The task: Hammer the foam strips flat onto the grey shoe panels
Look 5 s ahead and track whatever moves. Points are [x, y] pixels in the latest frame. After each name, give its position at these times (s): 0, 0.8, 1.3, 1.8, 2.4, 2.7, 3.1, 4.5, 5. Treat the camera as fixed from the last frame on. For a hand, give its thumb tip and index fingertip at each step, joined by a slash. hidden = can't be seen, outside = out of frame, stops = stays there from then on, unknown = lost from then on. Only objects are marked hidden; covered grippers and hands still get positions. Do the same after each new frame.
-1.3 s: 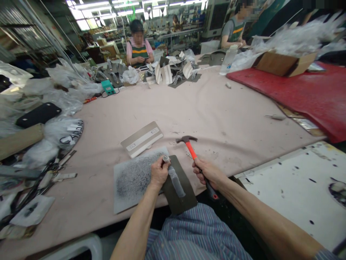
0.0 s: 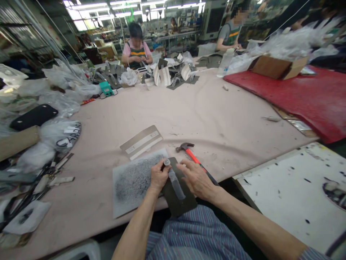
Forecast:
red-handled claw hammer: [196, 160] [196, 160] [196, 160] [196, 160] [197, 165] [197, 160] [200, 151] [187, 160] [187, 160]
metal punch tool: [167, 163] [150, 159] [155, 163] [159, 164] [162, 164] [167, 167] [166, 167] [155, 162] [140, 172]
grey panel with wrapped strap: [179, 188] [171, 188] [176, 185] [175, 189] [178, 192] [178, 192] [178, 192] [177, 194] [165, 171]
left hand: [169, 166]/[170, 163] [158, 159]/[155, 157] [163, 163]/[160, 160] [166, 166]/[163, 162] [167, 167]/[166, 165] [168, 169]/[170, 167] [168, 171]/[170, 169] [163, 164]/[163, 164] [145, 172]/[144, 170]
right hand: [184, 177]/[177, 167] [171, 181]/[173, 172] [177, 183]/[175, 175] [174, 183]/[178, 174] [198, 172]/[197, 168] [195, 158]/[194, 166] [201, 162]/[205, 167] [175, 191]/[172, 192] [177, 157]/[172, 155]

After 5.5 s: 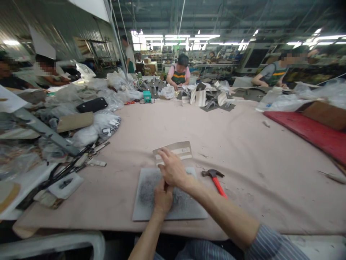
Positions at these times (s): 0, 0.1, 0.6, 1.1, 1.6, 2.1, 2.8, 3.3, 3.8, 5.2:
red-handled claw hammer: [221, 190] [221, 190] [221, 190] [221, 190] [221, 190] [227, 197] [233, 191] [230, 192] [227, 201] [218, 197]
metal punch tool: [165, 186] [168, 181] [167, 180] [169, 177] [185, 176] [189, 177] [192, 181] [193, 179] [190, 178] [180, 185]
grey panel with wrapped strap: [174, 153] [170, 154] [172, 158] [198, 214] [199, 214] [199, 214] [199, 214] [199, 214] hidden [201, 222]
left hand: [172, 183]/[172, 182] [173, 184]/[173, 182] [172, 182]/[171, 181] [177, 178]/[175, 176] [192, 180]/[190, 177] [193, 182]/[192, 179] [193, 184]/[195, 183] [194, 184]/[196, 184] [195, 182]/[194, 180] [186, 188]/[183, 185]
right hand: [159, 168]/[157, 154] [169, 156]/[165, 144] [188, 156]/[182, 156] [208, 216]/[201, 206] [215, 217]/[205, 207] [229, 209]/[227, 202] [238, 196]/[242, 203] [231, 201]/[235, 207] unknown

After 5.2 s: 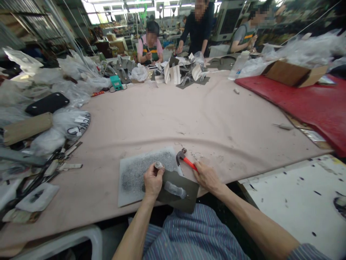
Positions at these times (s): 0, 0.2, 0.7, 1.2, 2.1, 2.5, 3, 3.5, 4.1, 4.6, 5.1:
red-handled claw hammer: [194, 167] [201, 156] [203, 159] [203, 159] [203, 160] [204, 166] [206, 162] [211, 158] [202, 162] [205, 164] [208, 166]
metal punch tool: [158, 166] [159, 165] [155, 156] [163, 159] [168, 162] [168, 162] [167, 161] [170, 163] [170, 162] [167, 160] [164, 159]
grey panel with wrapped strap: [177, 191] [177, 191] [177, 185] [179, 186] [182, 189] [182, 189] [182, 189] [182, 189] [182, 189] [179, 180] [177, 174]
left hand: [163, 167]/[161, 165] [164, 167]/[162, 165] [164, 158]/[162, 156] [170, 162]/[167, 158] [171, 165]/[172, 162] [171, 166]/[172, 163] [172, 165]/[172, 163] [172, 166]/[174, 163] [172, 167]/[174, 166] unknown
right hand: [195, 167]/[196, 166] [195, 160]/[196, 156] [177, 188]/[173, 179] [179, 184]/[177, 177] [201, 162]/[200, 165] [205, 175]/[214, 189] [206, 172]/[205, 175] [210, 170]/[211, 176] [205, 171]/[207, 175] unknown

